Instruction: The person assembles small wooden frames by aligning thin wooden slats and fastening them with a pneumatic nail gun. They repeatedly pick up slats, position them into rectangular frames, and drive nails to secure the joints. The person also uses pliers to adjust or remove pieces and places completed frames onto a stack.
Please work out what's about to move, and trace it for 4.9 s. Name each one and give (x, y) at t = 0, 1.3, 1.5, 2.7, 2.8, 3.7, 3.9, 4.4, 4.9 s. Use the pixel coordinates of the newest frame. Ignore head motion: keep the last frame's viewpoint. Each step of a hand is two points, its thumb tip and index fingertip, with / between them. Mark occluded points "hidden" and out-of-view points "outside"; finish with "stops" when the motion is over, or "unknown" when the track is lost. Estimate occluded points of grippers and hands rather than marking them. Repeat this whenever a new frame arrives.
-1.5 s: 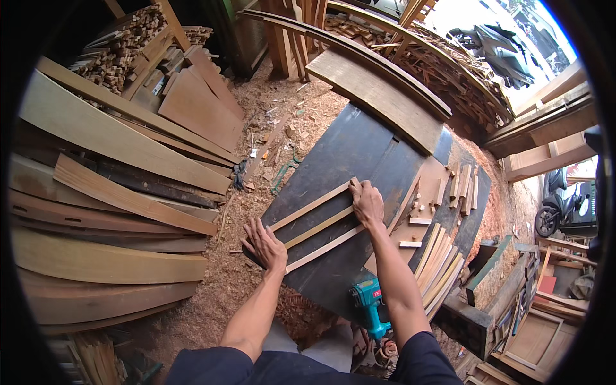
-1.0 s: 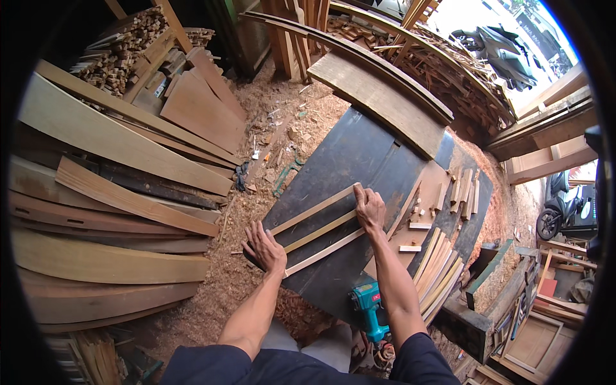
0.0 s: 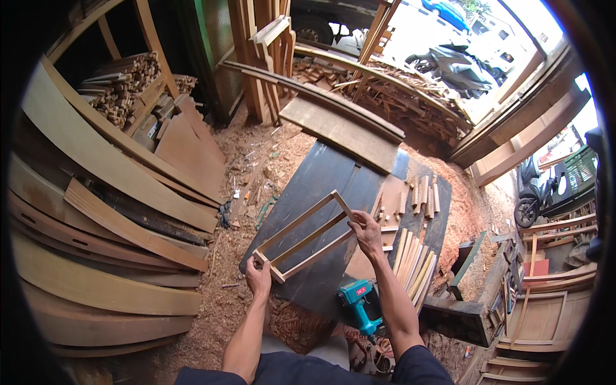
three-slat wooden frame: (308, 239) (340, 271) (334, 290) (260, 323) (242, 327) (110, 381) outside hidden hidden
left hand: (267, 260)/(255, 256) (271, 299)/(270, 289) (284, 303)/(278, 286) (226, 346)/(222, 337) (224, 353)/(216, 343) outside unknown
right hand: (352, 223)/(353, 212) (366, 292)/(369, 271) (363, 313)/(357, 304) (272, 341)/(267, 334) (260, 351)/(255, 347) outside unknown

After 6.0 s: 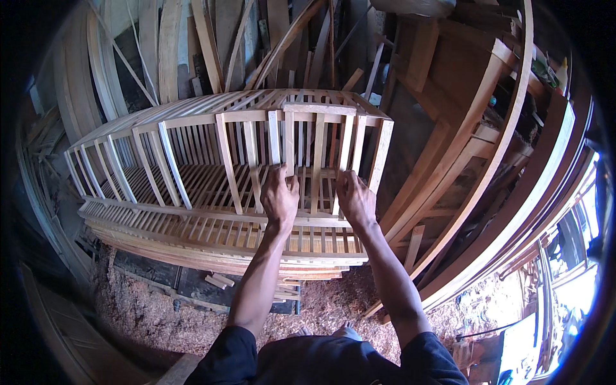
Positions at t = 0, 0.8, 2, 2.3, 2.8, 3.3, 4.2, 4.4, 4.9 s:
left hand: (294, 178)/(284, 167) (306, 294)/(305, 291) (420, 341)/(418, 340) (444, 333)/(441, 332) (459, 329)/(457, 329) (455, 347)/(453, 347) (463, 357)/(461, 355) (462, 361)/(460, 359) (468, 362)/(465, 359)
right hand: (340, 183)/(346, 181) (363, 347)/(370, 347) outside outside outside outside outside outside outside

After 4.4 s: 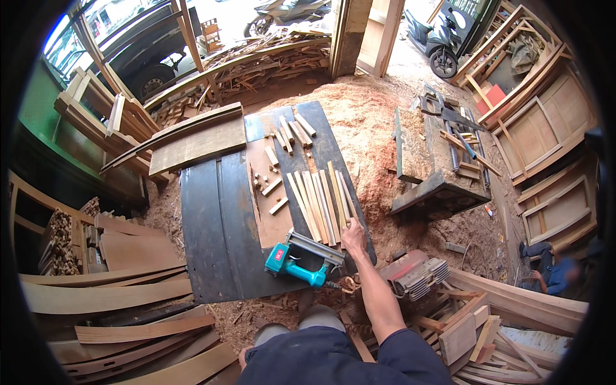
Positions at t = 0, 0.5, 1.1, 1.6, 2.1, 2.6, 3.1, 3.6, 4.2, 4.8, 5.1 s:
yellowish wooden slat: hidden hidden (338, 200) (240, 284) (239, 263) (210, 240) stops
pale wooden slat: hidden hidden (329, 201) (253, 283) (245, 256) (227, 238) stops
light brown wooden slat: hidden hidden (333, 200) (247, 285) (241, 264) (219, 247) (187, 262) (179, 248) (222, 261) (222, 299) (219, 300)
short wooden crosspiece: hidden hidden hidden hidden hidden hidden hidden (313, 164) (210, 228) (182, 292) (192, 290)
left hand: (255, 349)/(253, 345) (256, 343)/(253, 339) (237, 305)/(239, 300) (256, 285)/(254, 278) (250, 266)/(243, 259) (214, 253)/(215, 244) (180, 252)/(179, 248) (180, 238)/(182, 237) (217, 269)/(220, 261) (218, 293)/(219, 285) (217, 291)/(218, 282)
right hand: (343, 227)/(348, 221) (344, 231)/(359, 219) (332, 246)/(340, 234) (273, 318)/(272, 297) (250, 288)/(253, 280) (228, 282)/(231, 280) (264, 204)/(269, 202) (293, 158)/(300, 157) (232, 241)/(232, 229) (207, 298)/(200, 284) (211, 293)/(202, 283)

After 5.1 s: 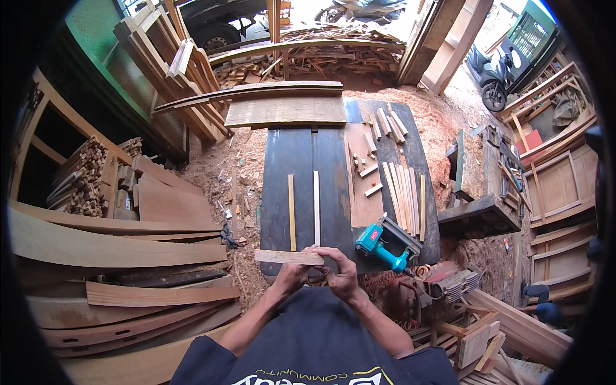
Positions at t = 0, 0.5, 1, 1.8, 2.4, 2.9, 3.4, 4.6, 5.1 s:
teal pneumatic nail gun: (385, 246) (385, 246) (385, 246) (385, 246) (385, 246) (385, 246) (385, 246) (369, 246) (323, 230)
light brown wooden slat: (314, 272) hidden hidden (312, 253) (311, 252) (313, 251) hidden hidden hidden
short wooden crosspiece: (289, 258) (293, 262) (303, 267) (294, 274) (288, 274) (289, 266) (289, 263) (295, 257) (278, 261)
left hand: (313, 263)/(318, 253) (308, 269)/(315, 252) (307, 277)/(311, 255) (298, 281)/(304, 264) (295, 280)/(300, 264) (293, 272)/(298, 256) (297, 271)/(299, 254) (309, 259)/(301, 250) (310, 257)/(300, 250)
right hand: (320, 263)/(318, 251) (317, 265)/(315, 259) (313, 268)/(311, 251) (306, 271)/(305, 256) (305, 271)/(303, 257) (302, 268)/(301, 253) (305, 268)/(308, 248) (383, 260)/(390, 253) (348, 245)/(359, 233)

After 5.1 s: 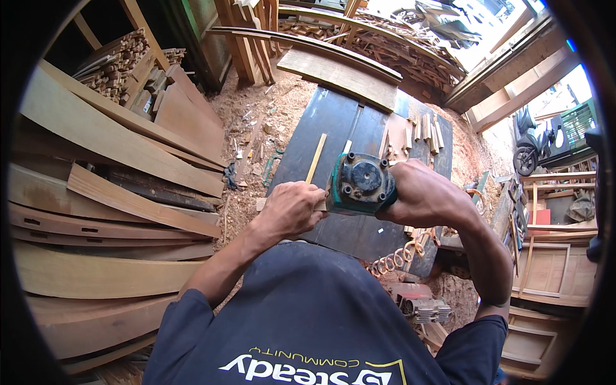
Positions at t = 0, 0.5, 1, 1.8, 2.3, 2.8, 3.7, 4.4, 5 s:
teal pneumatic nail gun: (364, 183) (361, 185) (365, 182) (363, 180) (391, 228) (390, 255) (410, 226) stops
light brown wooden slat: hidden hidden hidden hidden (308, 216) (351, 210) (344, 198) (328, 192) (330, 202)
short wooden crosspiece: (292, 204) (291, 207) (292, 206) (291, 205) (269, 209) (275, 196) (293, 174) (297, 167) (294, 178)
left hand: (326, 212)/(318, 202) (325, 215)/(319, 204) (322, 215)/(317, 207) (324, 218)/(324, 205) (267, 219)/(274, 203) (280, 205)/(282, 193) (293, 184)/(300, 173) (300, 173)/(300, 173) (297, 189)/(298, 178)
right hand: (383, 208)/(394, 202) (378, 210)/(389, 204) (380, 209)/(391, 205) (376, 207)/(389, 203) (403, 245)/(406, 230) (382, 261)/(394, 243) (366, 219)/(383, 188) (349, 215)/(358, 221) (353, 222)/(362, 226)

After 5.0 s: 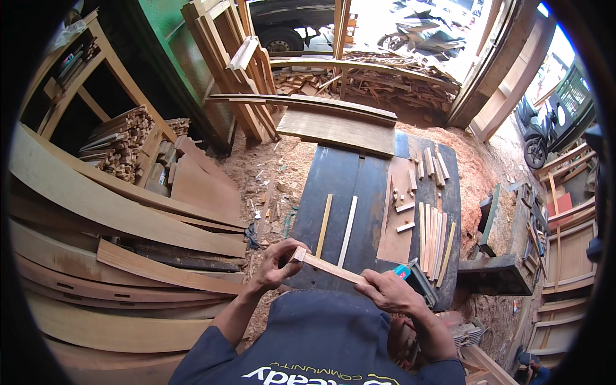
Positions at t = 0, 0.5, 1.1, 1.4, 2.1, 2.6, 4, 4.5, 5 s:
yellowish wooden slat: (324, 225) (324, 225) (324, 225) (324, 223) (354, 250) (359, 246) (348, 242) (344, 240) (341, 254)
light brown wooden slat: (334, 270) (336, 275) (284, 216) (269, 209) (298, 213) (298, 219) hidden hidden hidden
short wooden crosspiece: (299, 254) (301, 260) (273, 260) (286, 254) (322, 235) (326, 226) (344, 209) (348, 206) (344, 212)
left hand: (302, 266)/(304, 252) (311, 272)/(309, 255) (273, 239)/(263, 224) (272, 239)/(267, 225) (306, 228)/(292, 216) (313, 217)/(301, 205) (347, 194)/(341, 176) (343, 226)/(339, 219) (342, 232)/(337, 224)
right hand: (357, 286)/(367, 286) (358, 294)/(369, 288) (337, 267)/(340, 261) (317, 267)/(314, 260) (350, 251)/(352, 240) (348, 248)/(354, 231) (346, 242)/(347, 227) (344, 241)/(346, 227) (344, 246)/(353, 236)

